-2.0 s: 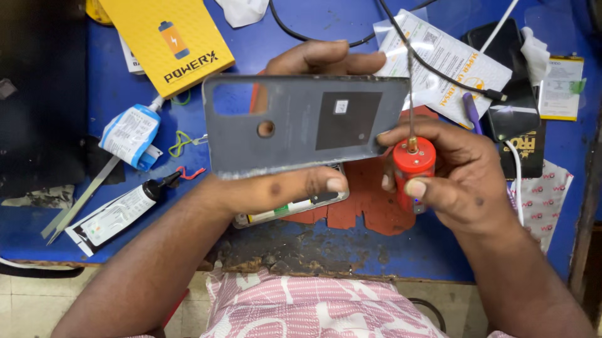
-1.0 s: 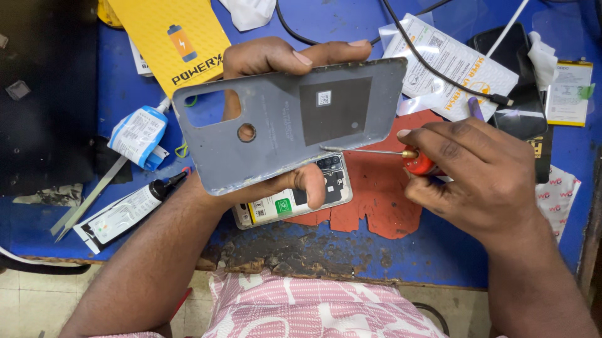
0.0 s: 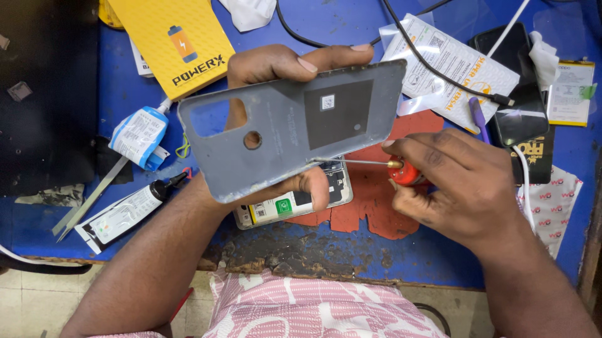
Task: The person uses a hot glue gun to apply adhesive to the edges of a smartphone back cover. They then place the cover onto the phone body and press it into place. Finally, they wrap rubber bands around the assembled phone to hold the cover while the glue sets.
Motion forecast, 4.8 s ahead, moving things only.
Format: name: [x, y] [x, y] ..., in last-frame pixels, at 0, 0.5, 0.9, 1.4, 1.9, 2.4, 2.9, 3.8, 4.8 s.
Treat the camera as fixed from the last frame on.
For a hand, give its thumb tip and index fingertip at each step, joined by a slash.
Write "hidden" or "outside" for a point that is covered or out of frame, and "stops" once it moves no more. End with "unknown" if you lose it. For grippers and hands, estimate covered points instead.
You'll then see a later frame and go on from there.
gray smartphone back cover: [290, 129] [303, 127] [301, 119] [373, 154] [293, 70] [287, 84] [284, 83] [282, 81] [326, 143]
red rotary glue remover tool with metal shaft: [405, 172] [382, 169] [394, 169] [472, 142] [416, 130] [395, 141] [398, 146] stops
left hand: [323, 207]/[297, 89] [333, 199]/[314, 91] [327, 186]/[305, 84] [351, 143]/[386, 109] [317, 90]/[321, 25] [307, 103]/[306, 41] [302, 105]/[303, 40] [300, 97]/[322, 64] [338, 115]/[337, 152]
right hand: [408, 172]/[396, 141] [382, 172]/[371, 141] [384, 184]/[377, 149] [461, 162]/[444, 119] [401, 136]/[410, 94] [388, 150]/[392, 112] [391, 153]/[394, 116] [389, 159]/[397, 119] [393, 151]/[376, 129]

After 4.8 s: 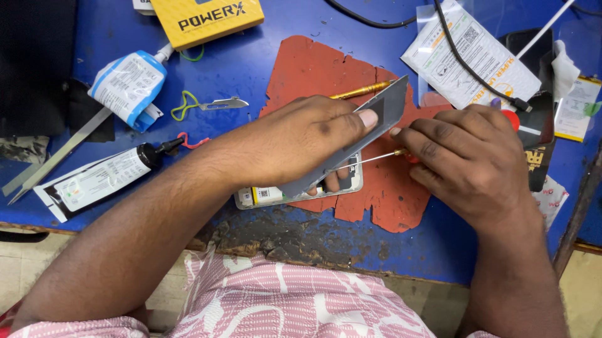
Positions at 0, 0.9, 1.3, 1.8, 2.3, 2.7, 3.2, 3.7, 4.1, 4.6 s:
gray smartphone back cover: [350, 141] [351, 140] [352, 138] [352, 133] [347, 130] [343, 128] [344, 128] [288, 25] [297, 46] [292, 41]
red rotary glue remover tool with metal shaft: [416, 155] [400, 163] [402, 161] [406, 161] [402, 161] [394, 163] [387, 171] [434, 136] [413, 145] [416, 147]
left hand: [372, 113]/[356, 151] [371, 106]/[361, 146] [372, 102]/[361, 145] [375, 101]/[380, 129] [365, 90]/[376, 123] [363, 88]/[373, 118] [361, 90]/[372, 114] [343, 71]/[348, 0] [345, 102]/[344, 16] [341, 102]/[342, 19]
right hand: [412, 157]/[402, 133] [396, 168]/[389, 142] [400, 166]/[392, 138] [403, 159]/[396, 138] [399, 163]/[389, 136] [392, 166]/[381, 139] [383, 175]/[376, 149] [412, 144]/[435, 95] [398, 154]/[417, 110] [404, 156]/[422, 112]

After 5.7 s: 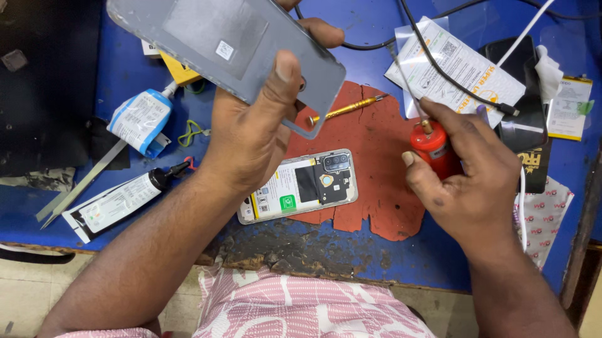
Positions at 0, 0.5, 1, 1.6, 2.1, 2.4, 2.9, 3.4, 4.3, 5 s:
gray smartphone back cover: [233, 49] [246, 58] [267, 66] [316, 105] [313, 120] [316, 122] [319, 123] [323, 127] [333, 136] [327, 142]
red rotary glue remover tool with metal shaft: [432, 145] [415, 160] [429, 159] [430, 161] [406, 181] [404, 183] [405, 181] [401, 182] [397, 186] [412, 196]
left hand: [288, 62]/[295, 17] [302, 147]/[309, 20] [357, 186]/outside [343, 209]/[355, 54] [347, 213]/[346, 84] [349, 213]/[346, 87] [351, 208]/[348, 88] [354, 209]/[356, 89] [361, 218]/[366, 94] [374, 157]/[345, 94]
right hand: [413, 155]/[430, 106] [402, 167]/[406, 126] [407, 174]/[422, 118] [413, 178]/[428, 112] [406, 182]/[406, 151] [405, 182]/[405, 153] [407, 184]/[404, 152] [407, 184]/[402, 156] [403, 190]/[395, 159] [425, 213]/[386, 174]

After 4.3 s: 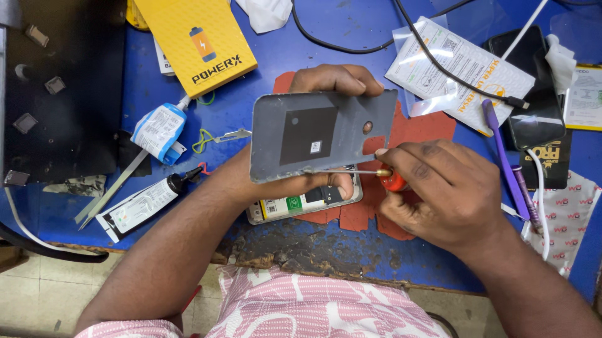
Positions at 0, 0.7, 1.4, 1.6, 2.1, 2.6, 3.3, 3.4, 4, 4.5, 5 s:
gray smartphone back cover: [323, 134] [320, 140] [328, 90] [284, 79] [283, 87] [275, 82] [268, 78] [260, 74] [279, 75] [275, 72] [264, 66]
red rotary glue remover tool with metal shaft: [394, 179] [406, 188] [429, 145] [399, 150] [388, 156] [388, 157] [387, 158] [398, 153] [393, 157] [393, 159] [388, 163]
left hand: [354, 209]/[350, 94] [368, 153]/[328, 96] [352, 133]/[371, 108] [324, 113]/[334, 70] [325, 130]/[333, 79] [319, 126]/[328, 73] [313, 122]/[321, 66] [308, 120]/[316, 64] [307, 129]/[329, 75] [303, 127]/[326, 70] [295, 121]/[316, 61]
right hand: [401, 183]/[389, 153] [417, 203]/[382, 168] [409, 162]/[414, 122] [384, 158]/[395, 120] [379, 167]/[388, 127] [380, 169]/[390, 131] [378, 170]/[388, 132] [386, 164]/[395, 128] [381, 167]/[388, 129] [382, 172]/[389, 133] [381, 176]/[385, 136]

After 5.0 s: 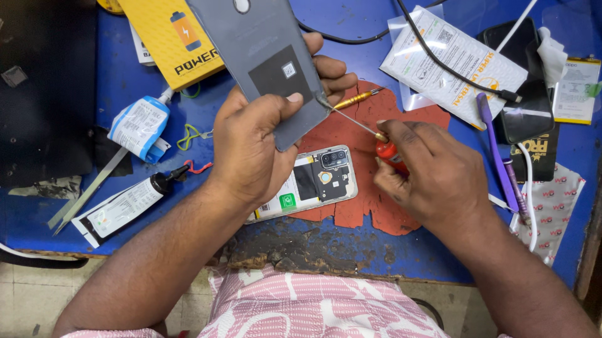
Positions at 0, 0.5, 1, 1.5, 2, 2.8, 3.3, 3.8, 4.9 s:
gray smartphone back cover: [260, 45] [254, 42] [300, 68] [347, 126] [346, 127] [345, 129] [346, 116] [278, 43] [245, 50]
red rotary glue remover tool with metal shaft: [388, 152] [400, 144] [404, 145] [392, 162] [385, 167] [391, 162] [386, 165] [441, 117] [394, 144]
left hand: [294, 107]/[317, 41] [290, 105]/[308, 39] [289, 59]/[337, 86] [346, 121]/[335, 169] [347, 124]/[341, 168] [347, 123]/[329, 172] [342, 125]/[342, 170] [331, 99]/[328, 27] [308, 111]/[305, 42]
right hand: [380, 165]/[386, 124] [388, 154]/[395, 116] [407, 151]/[393, 111] [398, 166]/[375, 141] [393, 175]/[369, 148] [394, 162]/[377, 141] [391, 168]/[375, 146] [416, 128]/[435, 79] [384, 152]/[383, 105]

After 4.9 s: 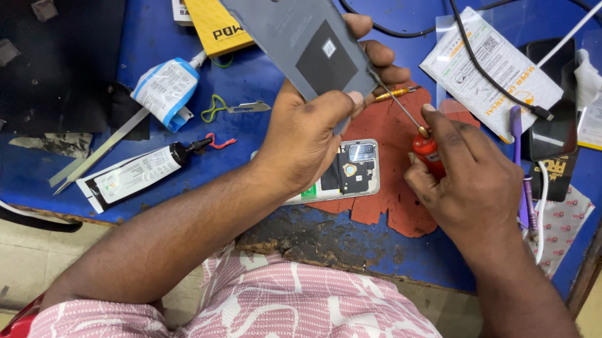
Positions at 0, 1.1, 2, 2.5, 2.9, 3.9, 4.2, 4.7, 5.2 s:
gray smartphone back cover: [296, 30] [307, 43] [301, 41] [307, 36] [295, 22] [307, 33] [305, 28] [299, 22] [293, 19]
red rotary glue remover tool with metal shaft: [428, 150] [422, 151] [422, 149] [423, 152] [440, 145] [419, 156] stops
left hand: [350, 104]/[359, 32] [359, 121]/[369, 36] [355, 123]/[366, 34] [355, 119]/[368, 34] [348, 104]/[356, 20] [348, 112]/[368, 25] [347, 110]/[367, 19] [343, 107]/[362, 20] [340, 102]/[359, 20]
right hand: [414, 158]/[426, 109] [411, 155]/[426, 107] [410, 155]/[427, 105] [411, 157]/[425, 109] [426, 147]/[445, 106] [406, 165]/[418, 114] [405, 165]/[418, 113] stops

